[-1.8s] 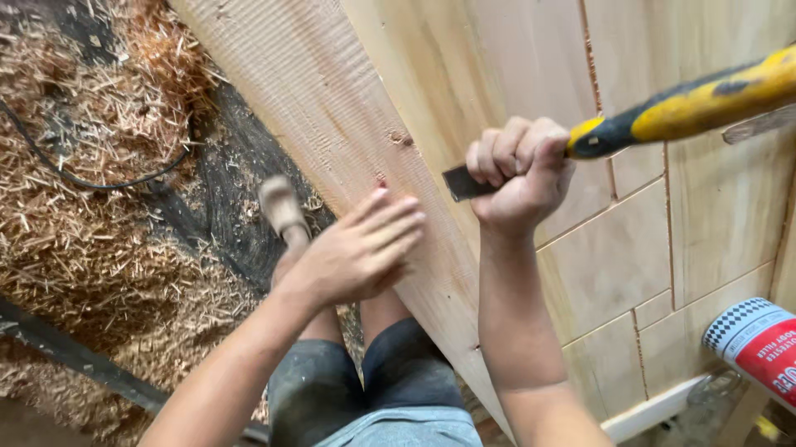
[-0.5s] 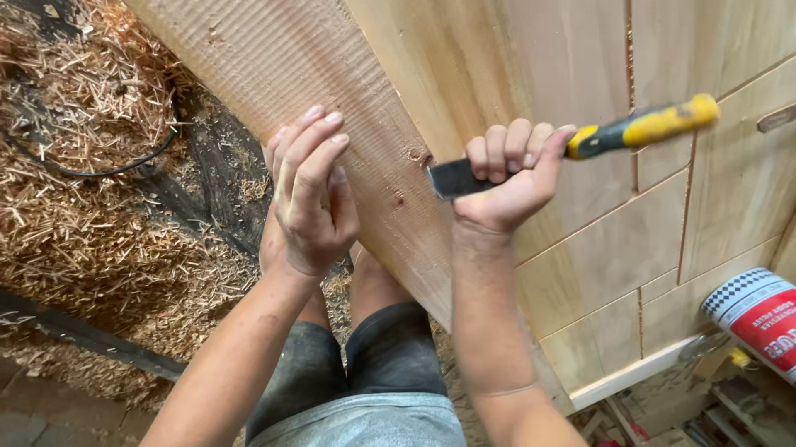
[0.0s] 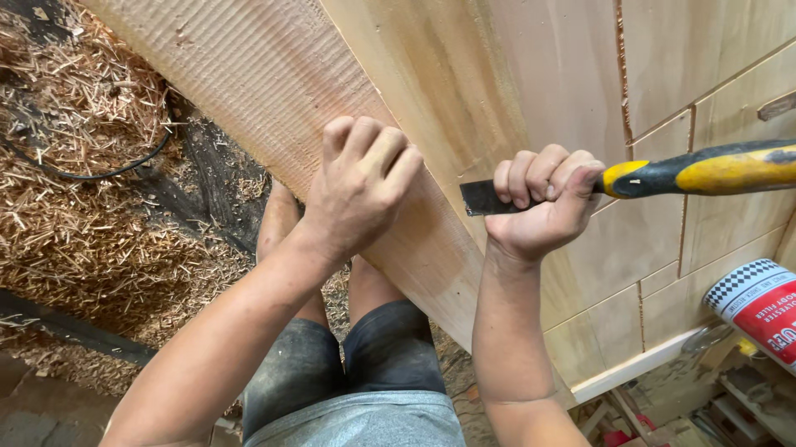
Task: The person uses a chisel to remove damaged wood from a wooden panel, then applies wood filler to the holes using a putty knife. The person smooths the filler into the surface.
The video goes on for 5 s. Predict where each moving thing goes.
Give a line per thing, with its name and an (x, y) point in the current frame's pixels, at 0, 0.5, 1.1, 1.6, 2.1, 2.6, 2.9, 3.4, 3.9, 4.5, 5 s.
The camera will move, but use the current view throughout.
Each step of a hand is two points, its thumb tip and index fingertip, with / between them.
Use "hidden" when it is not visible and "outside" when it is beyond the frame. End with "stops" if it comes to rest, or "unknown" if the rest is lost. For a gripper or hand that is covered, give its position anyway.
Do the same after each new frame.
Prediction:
chisel with yellow and black handle: (618, 180) (672, 162) hidden hidden hidden hidden hidden hidden hidden hidden hidden
left hand: (404, 169)/(408, 150) (387, 288)/(402, 257) (205, 250)/(204, 207) unknown
right hand: (610, 168)/(558, 195) (661, 143)/(594, 176) unknown

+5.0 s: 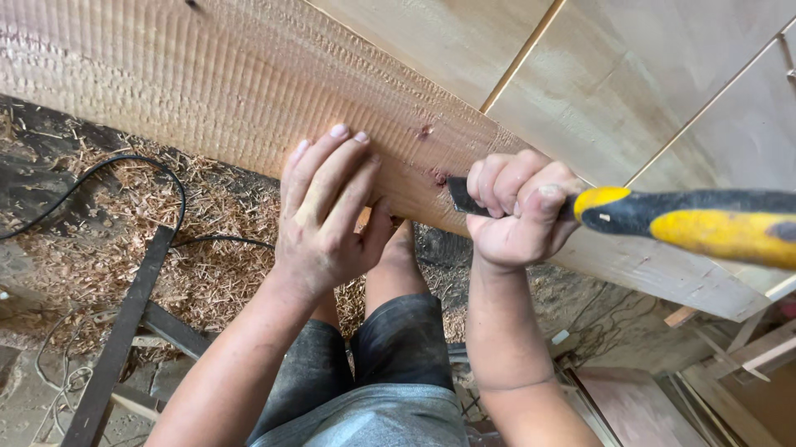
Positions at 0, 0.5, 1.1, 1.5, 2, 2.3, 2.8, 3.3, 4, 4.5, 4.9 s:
chisel with yellow and black handle: (597, 209) (605, 194) (655, 193) (578, 170) (517, 176) (496, 166) (451, 148) (566, 103) (589, 164) (702, 180) (779, 168)
left hand: (379, 197)/(373, 155) (374, 192)/(377, 152) (422, 287)/(416, 284) (399, 219)/(385, 228) (393, 223)/(375, 235) (393, 219)/(375, 234) (390, 214)/(374, 229) (387, 220)/(370, 235) (386, 224)/(372, 236) (418, 243)/(418, 228) (356, 210)/(264, 152)
right hand: (551, 191)/(530, 204) (613, 156)/(560, 188) (637, 198)/(579, 206) (541, 195)/(524, 197) (482, 225)/(482, 205) (468, 221)/(475, 196) (430, 215)/(432, 198) (539, 126)/(515, 162) (559, 165)/(528, 190) (698, 157)/(627, 190) (765, 133)/(685, 174)

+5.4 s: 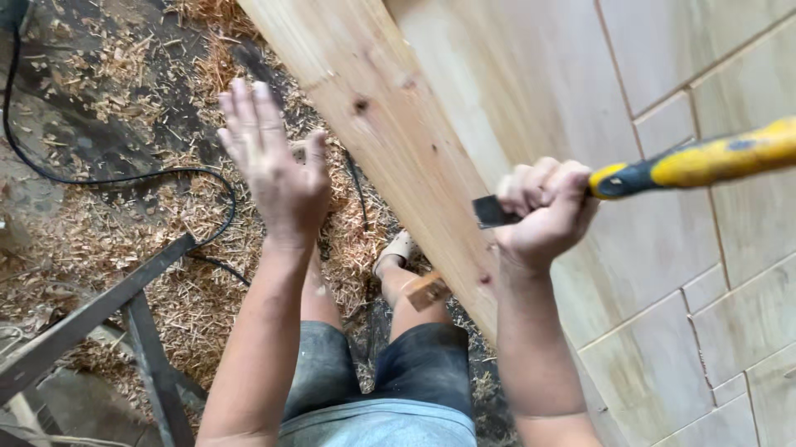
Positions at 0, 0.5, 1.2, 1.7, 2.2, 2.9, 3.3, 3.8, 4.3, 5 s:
chisel with yellow and black handle: (606, 183) (433, 15) outside outside (467, 91) (594, 152) (535, 65) (484, 140) (470, 148) (430, 4)
left hand: (331, 131)/(280, 86) (326, 96)/(289, 51) (323, 90)/(302, 56) (323, 90)/(305, 63) (308, 79)/(307, 76) (360, 10)/outside (290, 240)/(319, 199) (305, 98)/(307, 96) stops
right hand: (591, 167)/(551, 197) (398, 2)/(400, 58) outside/(366, 36) outside/(407, 48) (460, 67)/(426, 99) (588, 133)/(550, 154) (520, 55)/(483, 97) (503, 132)/(444, 132) (476, 139)/(430, 138) outside/(410, 60)

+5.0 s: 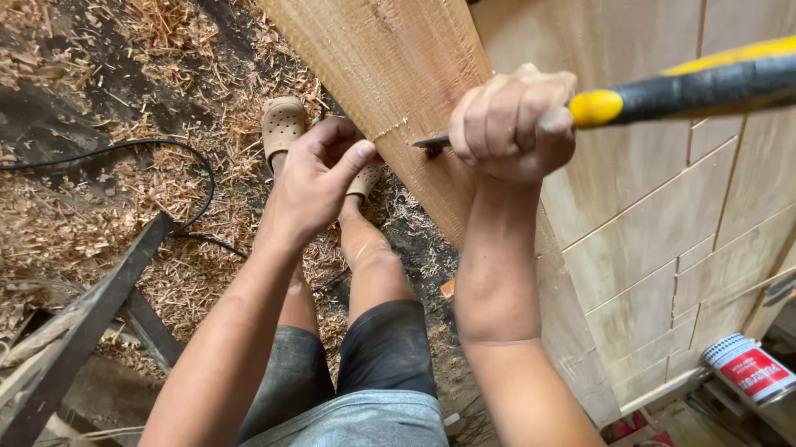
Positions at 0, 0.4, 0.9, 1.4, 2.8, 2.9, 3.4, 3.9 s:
chisel with yellow and black handle: (595, 109) (555, 136) (762, 236) (657, 237) (595, 189) (603, 159) (547, 87) (651, 159)
left hand: (370, 143)/(372, 135) (322, 145)/(327, 130) (447, 263)/(459, 164) (471, 230)/(467, 232) (353, 171)/(344, 162) (352, 163)/(349, 157) (305, 164)/(319, 162) (401, 154)/(384, 86)
right hand: (563, 117)/(535, 143) (529, 151)/(513, 161) (770, 216)/(695, 228) (664, 217)/(586, 246) (590, 163)/(533, 182) (594, 146)/(538, 170) (506, 117)/(510, 143) (608, 172)/(595, 196)

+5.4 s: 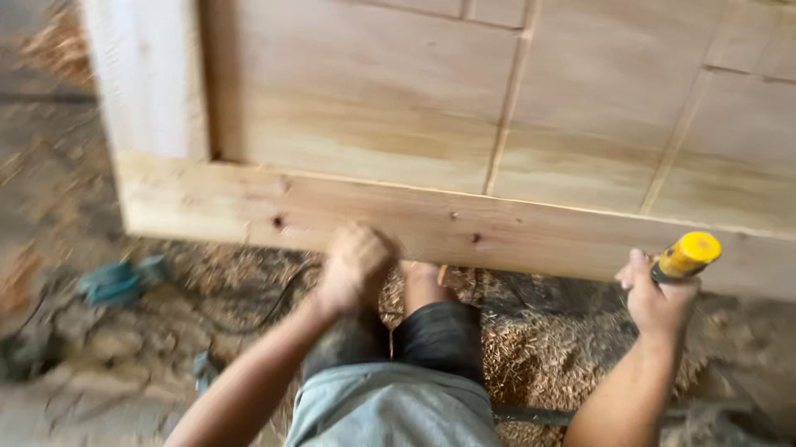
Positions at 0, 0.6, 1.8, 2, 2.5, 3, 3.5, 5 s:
chisel with yellow and black handle: (664, 268) (564, 246) (549, 350) (574, 381) (603, 426) (741, 373) outside outside
left hand: (379, 263)/(383, 257) (211, 134)/(209, 147) (420, 252)/(408, 263) (494, 335)/(480, 322) outside (766, 410)/(752, 393) outside outside
right hand: (637, 249)/(631, 275) (548, 238)/(553, 267) (546, 360)/(542, 363) (578, 390)/(574, 385) (632, 429)/(629, 430) (773, 385)/outside outside outside

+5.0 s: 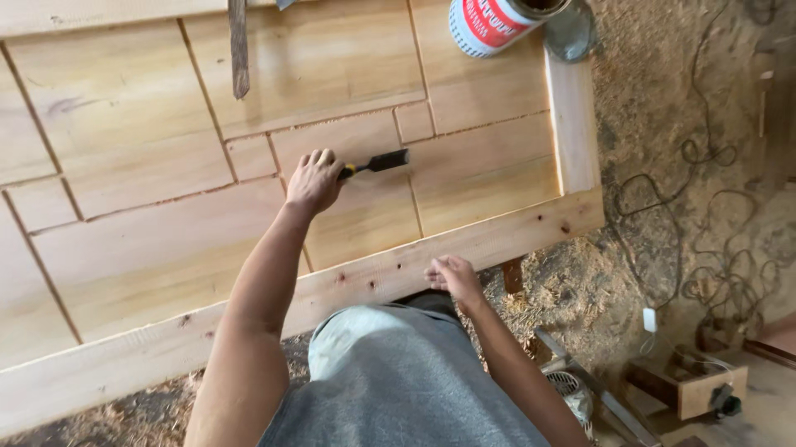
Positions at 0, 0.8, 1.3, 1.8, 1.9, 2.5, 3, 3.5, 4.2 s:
larger square metal putty scraper: (285, 4) (285, 4) outside (268, 2) (268, 11) (385, 180) (359, 227) (383, 221) (409, 235)
smaller square metal putty scraper: hidden outside outside outside outside (476, 125) (405, 226) (428, 221) (458, 243)
small white hardener tube: hidden hidden outside outside outside outside outside (625, 46) (569, 146)
left hand: (343, 180)/(341, 169) (298, 53)/(273, 20) (304, 0)/outside outside outside (400, 151)/(407, 152) (378, 202)/(385, 202) (404, 200)/(409, 203) (434, 219)/(438, 228)
right hand: (435, 262)/(432, 266) (431, 114)/(430, 119) outside outside outside (450, 142)/(449, 146) outside (631, 41)/(642, 34) (577, 155)/(583, 150)

